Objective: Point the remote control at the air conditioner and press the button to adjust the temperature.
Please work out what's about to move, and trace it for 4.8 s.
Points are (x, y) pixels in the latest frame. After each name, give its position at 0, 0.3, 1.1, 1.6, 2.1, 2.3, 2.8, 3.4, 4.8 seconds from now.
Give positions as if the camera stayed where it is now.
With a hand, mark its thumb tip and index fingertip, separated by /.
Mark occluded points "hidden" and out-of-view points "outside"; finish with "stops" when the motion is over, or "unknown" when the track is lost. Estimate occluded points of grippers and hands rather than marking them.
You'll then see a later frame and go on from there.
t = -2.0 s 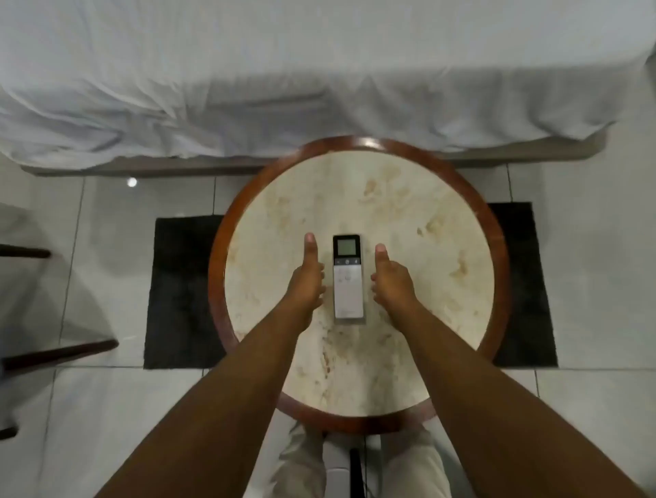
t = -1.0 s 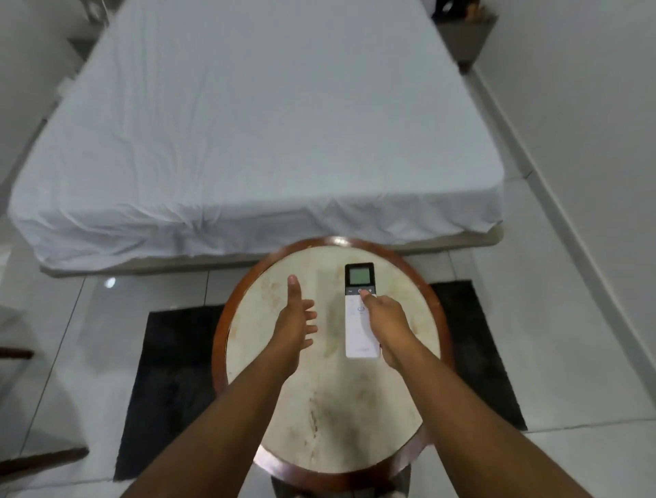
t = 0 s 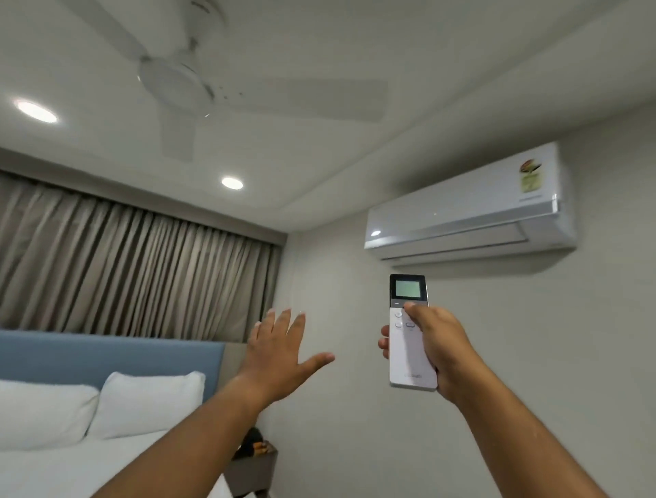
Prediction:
white air conditioner remote control: (411, 332) (471, 300) (504, 309) (505, 305) (499, 312) (496, 311) (493, 307) (486, 312) (496, 313)
left hand: (331, 352)/(300, 307) (378, 303)/(342, 254) (413, 310)/(375, 257) (410, 310)/(373, 256) (406, 307)/(372, 249) (406, 307)/(368, 249) (405, 307)/(365, 249) (397, 311)/(357, 253) (402, 320)/(364, 262)
right hand: (407, 310)/(401, 318) (466, 276)/(458, 287) (498, 288)/(488, 294) (495, 286)/(489, 292) (493, 303)/(487, 304) (491, 303)/(486, 302) (488, 298)/(483, 296) (484, 299)/(477, 298) (495, 304)/(486, 303)

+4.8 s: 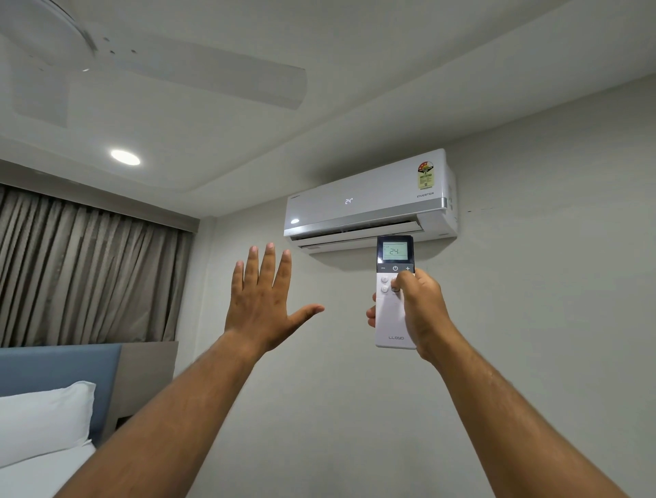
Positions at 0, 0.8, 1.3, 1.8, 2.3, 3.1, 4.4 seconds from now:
white air conditioner remote control: (396, 292) (393, 282) (391, 281) (393, 280) (388, 283) (379, 288) (370, 291)
left hand: (318, 303)/(282, 249) (311, 296)/(273, 241) (307, 295)/(269, 238) (298, 294)/(260, 239) (290, 295)/(252, 241) (285, 298)/(249, 246) (282, 298)/(247, 246)
right hand: (395, 284)/(388, 284) (391, 273)/(387, 273) (390, 272)/(385, 273) (392, 272)/(387, 271) (387, 275)/(382, 275) (377, 278)/(371, 278) (368, 284)/(364, 283)

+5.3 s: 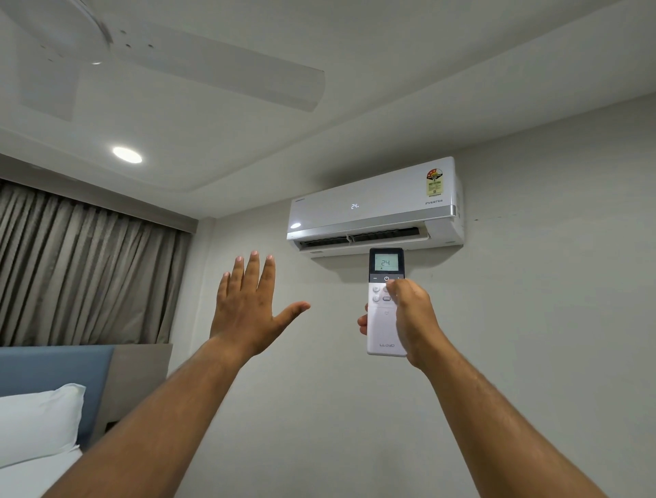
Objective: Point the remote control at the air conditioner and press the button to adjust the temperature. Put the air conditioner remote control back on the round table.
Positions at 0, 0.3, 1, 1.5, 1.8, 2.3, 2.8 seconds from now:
white air conditioner remote control: (386, 302) (379, 299) (275, 305) (128, 369) outside outside hidden
left hand: (301, 300)/(265, 256) (288, 291)/(260, 269) (243, 290)/(246, 296) (102, 368)/(105, 376) outside unknown
right hand: (389, 283)/(380, 293) (390, 272)/(370, 288) (289, 278)/(266, 292) (147, 346)/(121, 358) outside outside unknown

